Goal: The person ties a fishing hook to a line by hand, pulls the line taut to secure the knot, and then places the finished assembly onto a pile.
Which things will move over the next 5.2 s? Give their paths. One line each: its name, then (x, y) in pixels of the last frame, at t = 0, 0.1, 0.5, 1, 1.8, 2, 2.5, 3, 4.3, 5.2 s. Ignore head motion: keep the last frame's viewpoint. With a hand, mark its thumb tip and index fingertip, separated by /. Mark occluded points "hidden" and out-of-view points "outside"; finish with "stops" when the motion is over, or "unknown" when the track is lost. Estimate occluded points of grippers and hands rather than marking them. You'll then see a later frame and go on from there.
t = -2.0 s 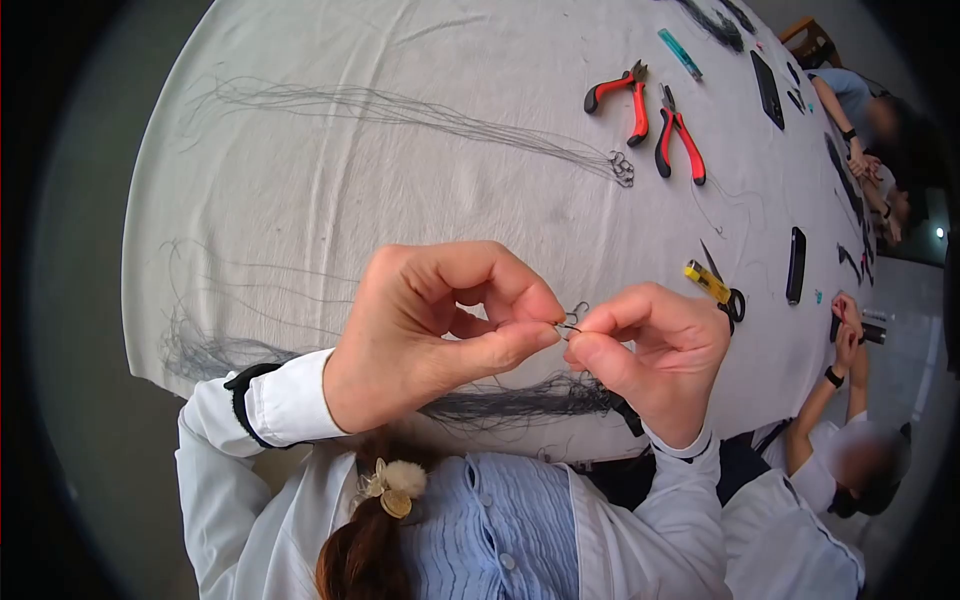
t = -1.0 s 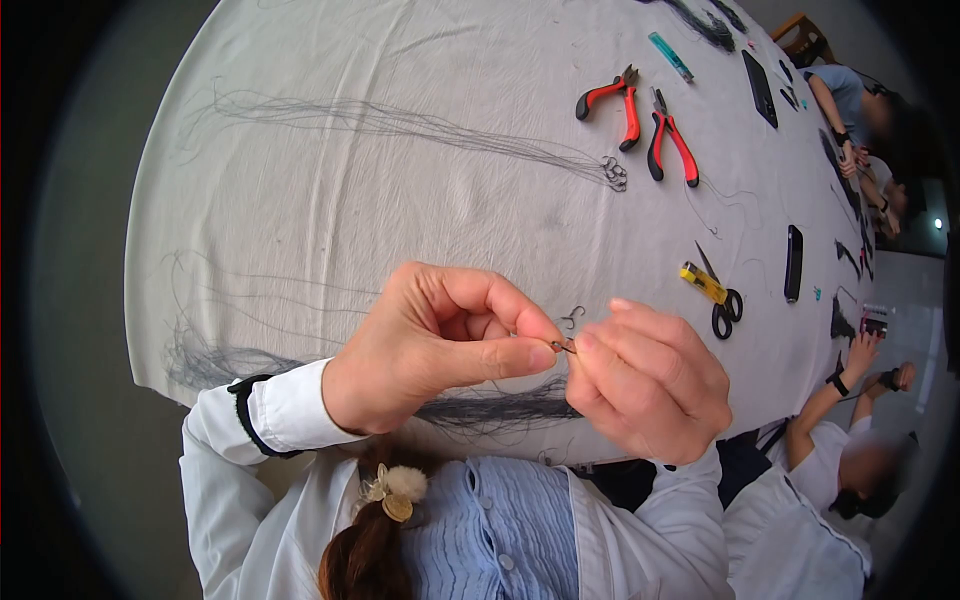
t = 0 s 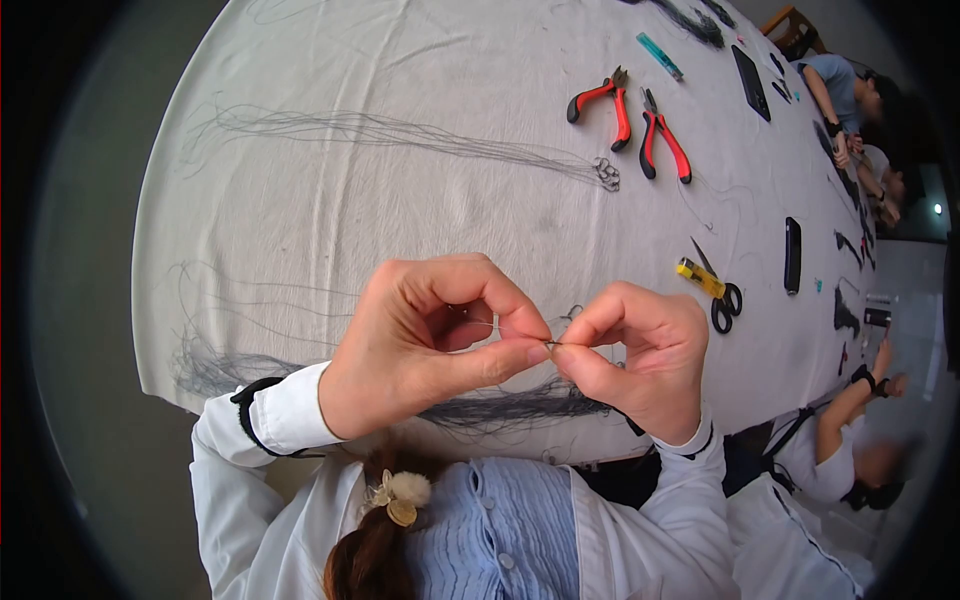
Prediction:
left hand: (533, 355)/(524, 348) (523, 353)/(517, 342) (520, 346)/(522, 334) (525, 350)/(518, 348) (531, 351)/(519, 339) (533, 346)/(521, 334) (520, 349)/(519, 336) (513, 350)/(516, 341) (506, 354)/(505, 341) (531, 353)/(533, 331)
right hand: (555, 349)/(568, 346) (558, 342)/(574, 341) (559, 346)/(575, 344) (570, 342)/(570, 334) (569, 341)/(570, 352) (572, 338)/(565, 355) (568, 339)/(559, 359) (565, 354)/(558, 367) (564, 356)/(570, 354) (565, 354)/(570, 355)

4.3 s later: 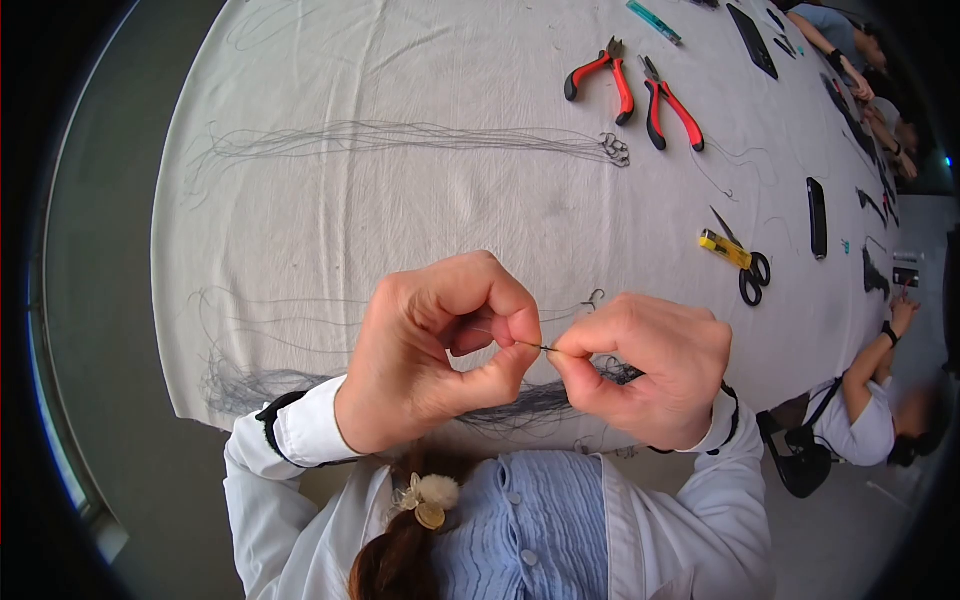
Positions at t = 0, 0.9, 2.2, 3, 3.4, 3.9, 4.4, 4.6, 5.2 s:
fishing hook with thin line: (547, 349) (565, 341) (557, 351) (563, 340) (570, 318) (566, 318) (555, 334) (602, 309) (635, 249)
left hand: (517, 354)/(514, 340) (539, 352)/(541, 328) (535, 341)/(542, 339) (521, 349)/(524, 336) (520, 316)/(512, 303) (538, 329)/(522, 268) (528, 334)/(524, 318) (516, 354)/(507, 347) (156, 297)/(152, 289)
right hand: (579, 350)/(582, 349) (577, 349)/(582, 350) (561, 359)/(575, 359) (573, 347)/(582, 349) (574, 330)/(585, 342) (586, 323)/(599, 326) (571, 339)/(579, 333) (617, 313)/(624, 312) (656, 254)/(660, 266)

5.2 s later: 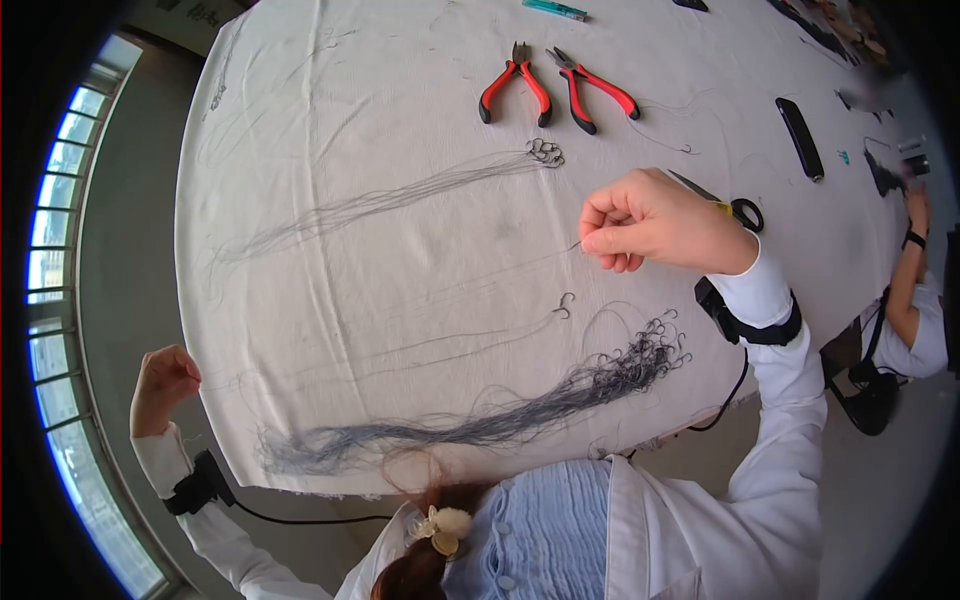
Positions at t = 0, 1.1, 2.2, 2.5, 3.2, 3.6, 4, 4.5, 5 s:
fishing hook with thin line: hidden hidden (665, 317) (677, 318) (587, 425) (496, 401) (462, 325) (470, 317) (478, 309)
left hand: (195, 388)/(190, 383) (412, 463)/(411, 428) (478, 461)/(484, 420) (469, 468)/(476, 427) (578, 482)/(586, 413) (471, 418)/(473, 406) (441, 344)/(439, 334) (450, 319)/(453, 317) (455, 315)/(466, 316)
right hand: (593, 245)/(605, 254) (671, 319)/(664, 303) (677, 313)/(680, 305) (690, 314)/(695, 315) (603, 417)/(605, 388) (516, 393)/(505, 304) (481, 321)/(476, 251) (490, 295)/(461, 280) (505, 285)/(483, 282)

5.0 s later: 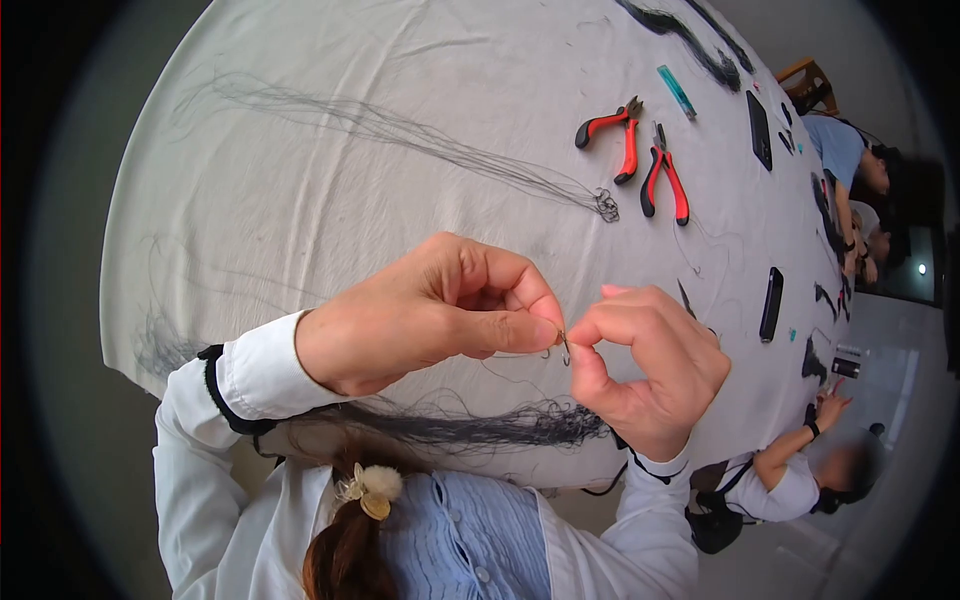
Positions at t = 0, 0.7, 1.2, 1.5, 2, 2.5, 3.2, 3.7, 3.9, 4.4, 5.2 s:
left hand: (547, 342)/(546, 345) (538, 336)/(538, 339) (545, 350)/(527, 338) (549, 336)/(516, 338) (546, 338)/(534, 338) (554, 342)/(542, 329) (531, 354)/(533, 339) (540, 347)/(534, 326) (538, 346)/(534, 326) (536, 341)/(529, 327) (545, 344)/(532, 337)
right hand: (587, 331)/(596, 329) (602, 330)/(604, 324) (598, 322)/(604, 326) (588, 323)/(594, 327) (585, 351)/(601, 348) (587, 330)/(600, 325) (582, 343)/(589, 345) (579, 340)/(593, 340) (581, 346)/(593, 349) (582, 350)/(597, 351) (602, 344)/(599, 343)

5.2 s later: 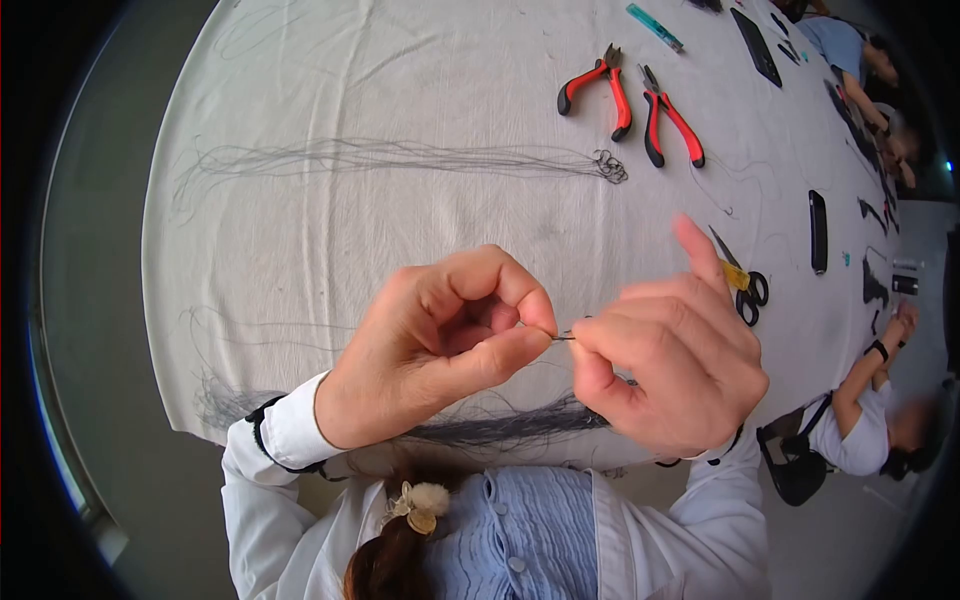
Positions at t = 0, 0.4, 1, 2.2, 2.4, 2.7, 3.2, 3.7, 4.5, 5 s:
fishing hook with thin line: (564, 336) (565, 346) (555, 350) (546, 356) (545, 366) (549, 374) (541, 369) (543, 350) (564, 332) (561, 335)
left hand: (534, 345)/(523, 338) (524, 352)/(525, 334) (523, 355)/(525, 340) (510, 364)/(510, 354) (518, 374)/(504, 367) (524, 391)/(514, 382) (517, 389)/(513, 381) (501, 359)/(501, 351) (525, 353)/(515, 336) (535, 360)/(520, 341)
right hand: (605, 330)/(593, 333) (590, 347)/(607, 357) (578, 357)/(591, 365) (575, 358)/(567, 363) (554, 372)/(571, 375) (525, 483)/(588, 359) (566, 375)/(562, 379) (554, 344)/(563, 340) (592, 318)/(601, 336) (576, 313)/(572, 355)

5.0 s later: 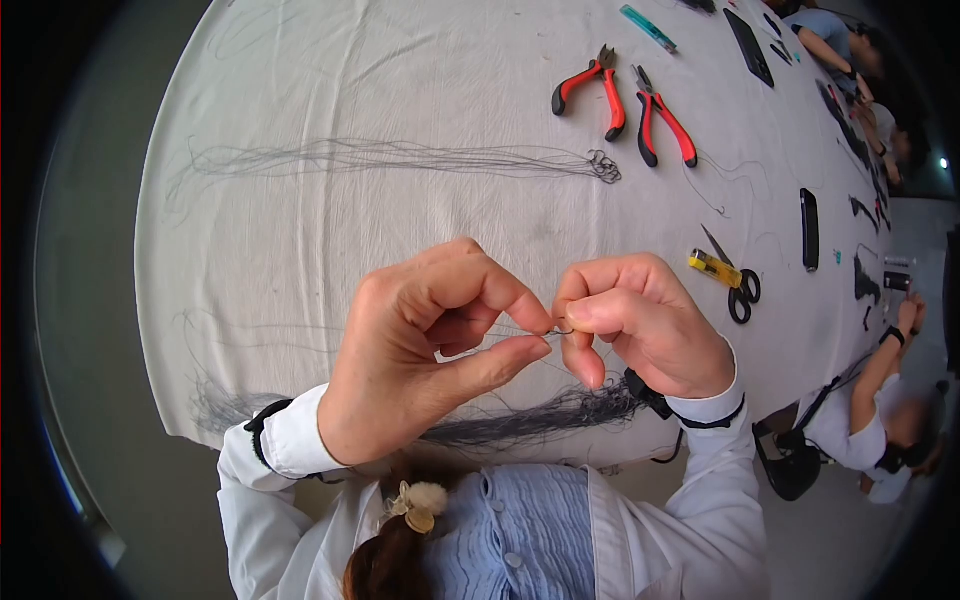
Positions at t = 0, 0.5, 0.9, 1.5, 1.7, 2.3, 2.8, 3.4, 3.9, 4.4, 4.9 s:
fishing hook with thin line: (561, 330) (560, 335) (555, 330) (555, 340) (546, 346) (539, 344) (550, 324) (552, 354) (558, 339) stops
left hand: (536, 355)/(521, 336) (537, 355)/(525, 334) (520, 353)/(510, 338) (520, 352)/(527, 346) (518, 358)/(527, 354) (510, 370)/(505, 363) (518, 344)/(510, 319) (501, 354)/(531, 342) (522, 335)/(513, 315) (538, 366)/(518, 349) (536, 358)/(524, 336)
right hand: (576, 308)/(573, 350) (573, 316)/(571, 353) (569, 326)/(575, 319) (573, 357)/(565, 361) (572, 355)/(563, 362) (566, 335)/(567, 323) (566, 317)/(589, 302) (563, 357)/(571, 341) (580, 342)/(569, 342) (573, 342)/(574, 331) (575, 342)/(584, 336)

